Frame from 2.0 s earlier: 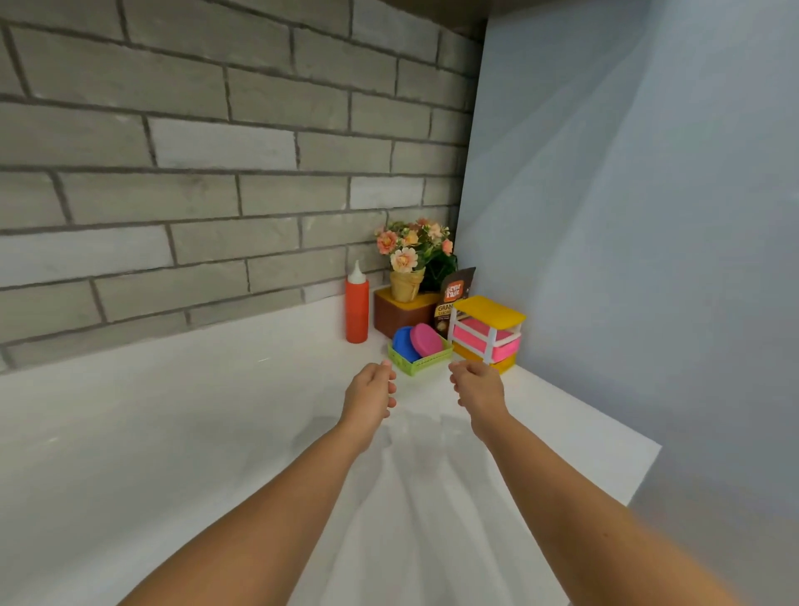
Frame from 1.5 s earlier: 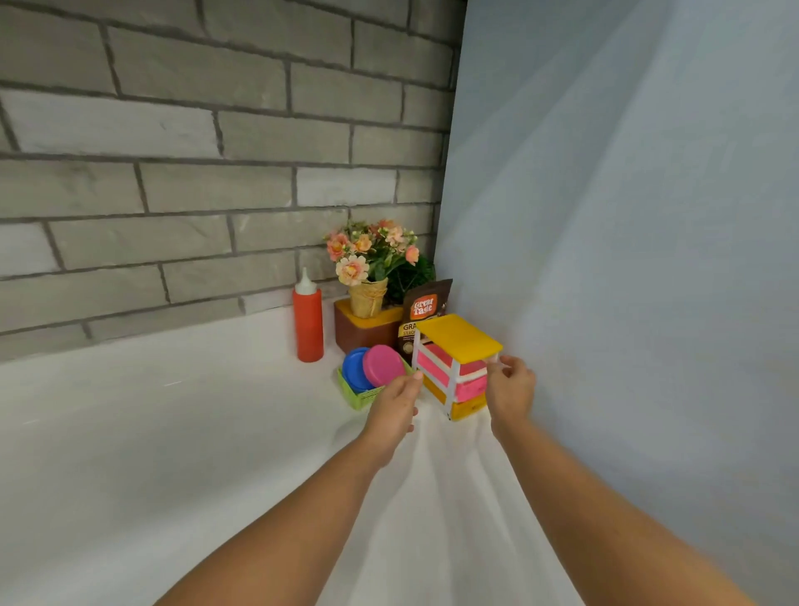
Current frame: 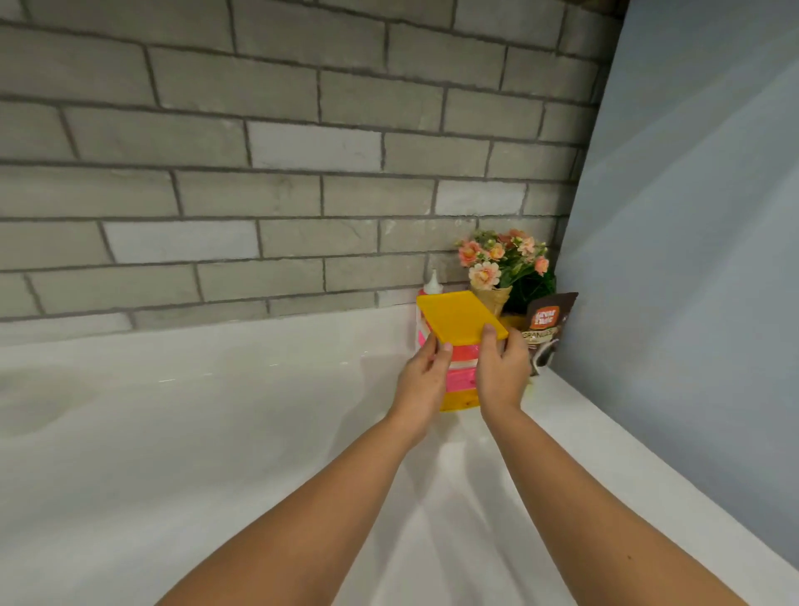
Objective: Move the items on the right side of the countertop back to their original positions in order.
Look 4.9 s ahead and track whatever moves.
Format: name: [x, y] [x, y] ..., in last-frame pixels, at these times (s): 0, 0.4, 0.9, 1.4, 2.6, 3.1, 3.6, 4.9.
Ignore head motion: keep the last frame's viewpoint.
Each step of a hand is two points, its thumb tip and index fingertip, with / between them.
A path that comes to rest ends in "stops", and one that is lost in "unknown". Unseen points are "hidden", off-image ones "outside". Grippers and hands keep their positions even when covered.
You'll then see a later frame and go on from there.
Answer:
small drawer unit with yellow top: [459, 350] [245, 366] [94, 395] [66, 394] [78, 387] stops
lime green plastic drawer tray: [483, 388] [483, 388] [483, 388] [483, 388] [483, 388] [483, 388] [495, 385] [219, 451]
pink round lid: [499, 369] [499, 369] [499, 369] [499, 369] [499, 369] [499, 369] [499, 369] [228, 405]
blue round lid: [472, 369] [472, 369] [472, 369] [472, 369] [472, 369] [472, 369] [472, 369] [205, 424]
left hand: [454, 339]/[451, 329] [208, 357]/[228, 343] [34, 385]/[64, 371] [2, 379]/[36, 370] [149, 365]/[157, 357] [339, 378]/[340, 371] [403, 390]/[404, 384] [142, 417]/[167, 425]
right hand: [490, 323]/[488, 330] [267, 342]/[278, 341] [98, 375]/[103, 376] [55, 371]/[65, 373] [230, 375]/[234, 372] [420, 392]/[420, 387] [471, 401]/[476, 384] [241, 460]/[243, 458]

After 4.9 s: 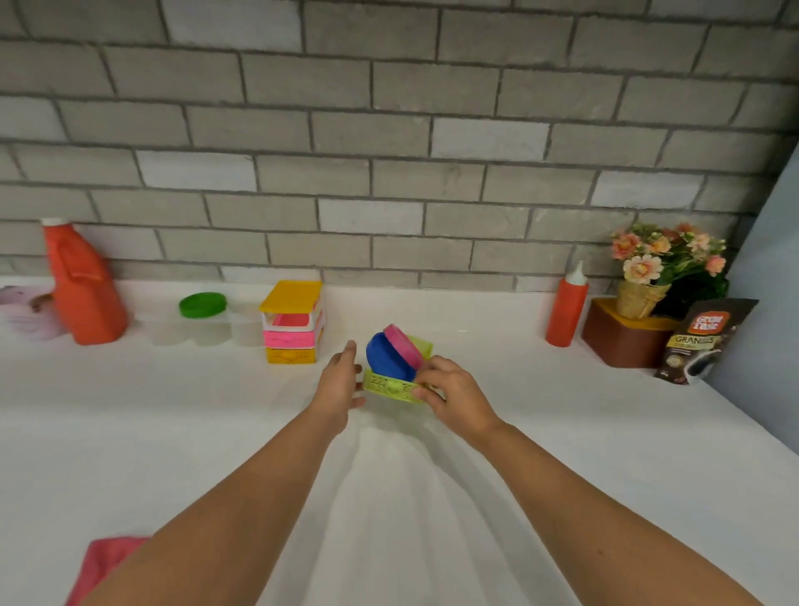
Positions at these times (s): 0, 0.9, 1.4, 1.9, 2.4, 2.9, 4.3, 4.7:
lime green plastic drawer tray: [397, 379] [184, 391] [161, 384] [133, 381] [121, 365] [107, 365] [189, 368] [211, 354]
pink round lid: [404, 346] [164, 352] [135, 337] [118, 339] [152, 288] [147, 300] [155, 303] [155, 303]
blue round lid: [387, 357] [163, 375] [136, 364] [100, 361] [92, 345] [78, 345] [168, 341] [195, 321]
left hand: [351, 342]/[359, 353] [143, 355]/[181, 361] [116, 342]/[143, 343] [87, 336]/[108, 343] [69, 329]/[96, 333] [58, 330]/[80, 332] [125, 313]/[164, 330] [149, 310]/[179, 320]
right hand: [416, 388]/[414, 387] [186, 393]/[187, 388] [124, 356]/[139, 315] [94, 355]/[116, 315] [125, 299]/[153, 273] [128, 312]/[149, 294] [154, 313]/[162, 314] [180, 297]/[198, 288]

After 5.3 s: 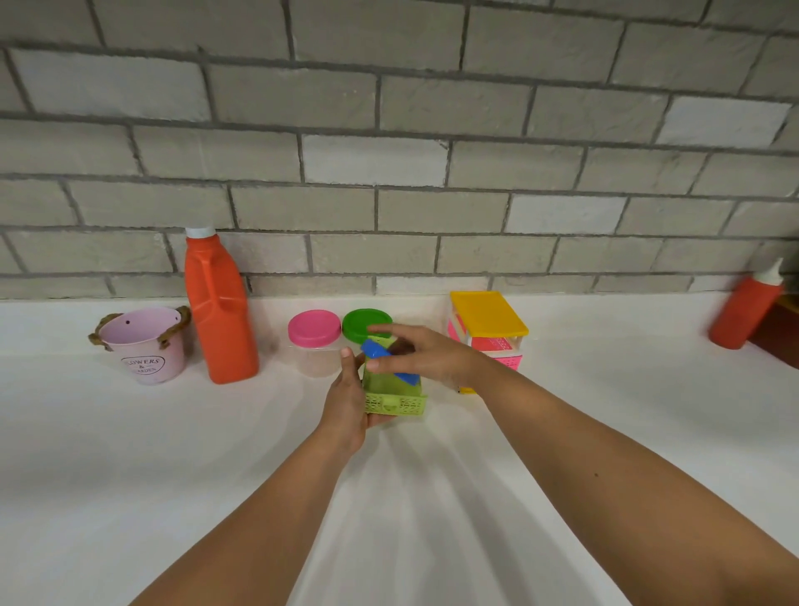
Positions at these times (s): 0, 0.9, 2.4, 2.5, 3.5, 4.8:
lime green plastic drawer tray: [393, 385] [355, 369] [529, 386] [530, 384] [514, 372] [498, 343]
blue round lid: [390, 360] [408, 321] [417, 323] stops
left hand: [348, 345]/[383, 353] [310, 344]/[337, 340] [474, 322]/[479, 322] [492, 321]/[485, 317] [501, 322]/[496, 327] [480, 347]/[481, 312]
right hand: [364, 362]/[361, 327] [395, 330]/[405, 308] [553, 414]/[556, 417] [551, 408]/[553, 410] [532, 393]/[530, 386] [512, 332]/[504, 310]

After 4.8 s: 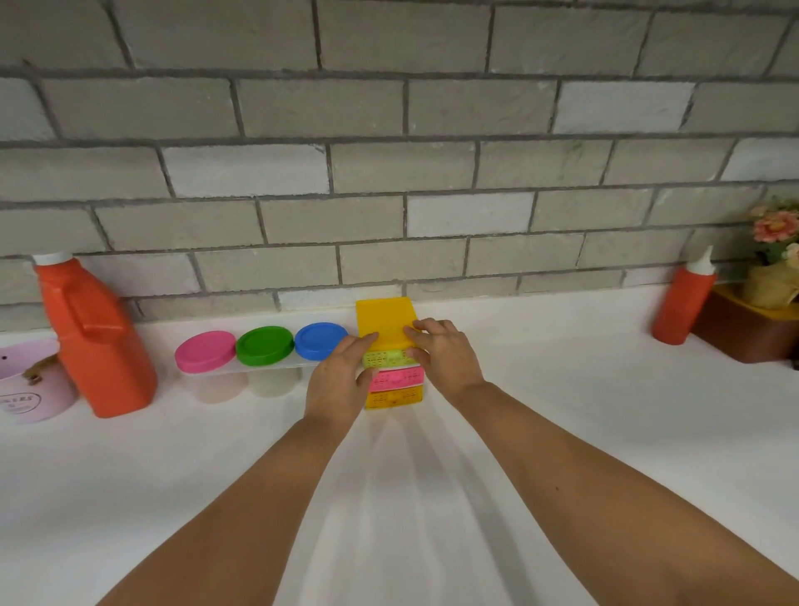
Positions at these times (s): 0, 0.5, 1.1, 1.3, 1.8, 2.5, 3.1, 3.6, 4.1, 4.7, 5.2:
red squeeze bottle with white nozzle: [684, 301] [684, 301] [684, 301] [684, 301] [674, 304] [658, 309] [578, 320] [339, 417] [183, 436] [128, 366] [132, 361]
left hand: [372, 363]/[373, 325] [400, 357]/[385, 321] [576, 343]/[565, 311] [625, 345]/[611, 320] [676, 330]/[660, 309] [643, 326]/[628, 304] [599, 330]/[579, 320] [355, 450]/[330, 409] [182, 457]/[156, 411] [70, 345]/[52, 328] [83, 318]/[77, 323]
right hand: [409, 344]/[405, 320] [473, 355]/[470, 324] [637, 338]/[633, 318] [681, 335]/[674, 318] [699, 306]/[731, 272] [670, 291]/[686, 277] [606, 301]/[606, 279] [309, 425]/[338, 372] [122, 442]/[151, 377] [86, 364]/[115, 317] [97, 360]/[121, 311]

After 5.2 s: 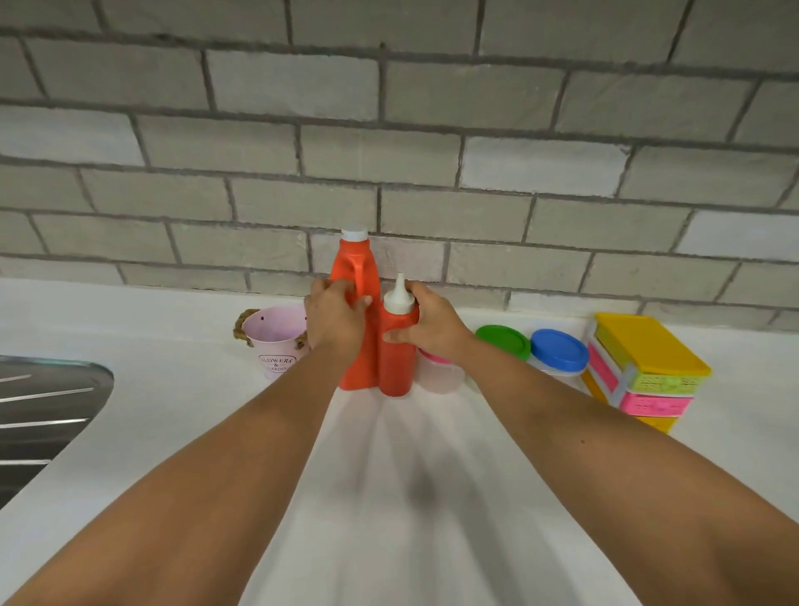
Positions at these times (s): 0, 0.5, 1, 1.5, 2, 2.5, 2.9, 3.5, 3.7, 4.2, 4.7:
red squeeze bottle with white nozzle: [397, 344] [399, 334] [398, 327] stops
left hand: [367, 296]/[356, 300] [353, 295]/[342, 295] [353, 307]/[338, 287] [477, 326]/[463, 305] outside outside outside outside outside outside outside
right hand: [383, 339]/[394, 293] [386, 327]/[399, 292] [393, 326]/[419, 268] [510, 336]/[519, 320] outside outside outside outside outside outside outside

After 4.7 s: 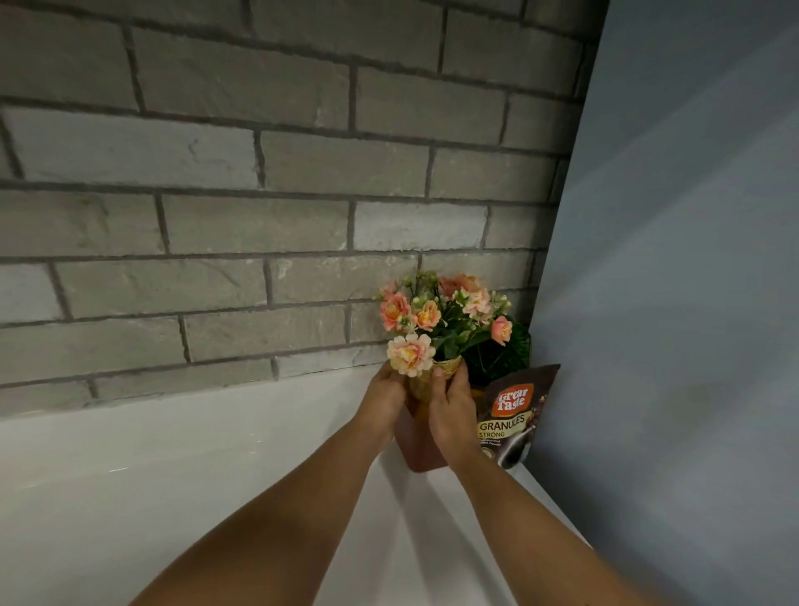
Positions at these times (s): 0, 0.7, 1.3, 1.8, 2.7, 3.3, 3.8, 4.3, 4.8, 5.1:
artificial flowers in woven pot: [436, 334] [373, 311] outside hidden hidden hidden hidden outside outside outside
left hand: [414, 364]/[422, 356] [349, 355]/[355, 338] outside unknown
right hand: [439, 366]/[459, 348] [385, 346]/[392, 323] outside/[0, 394] unknown

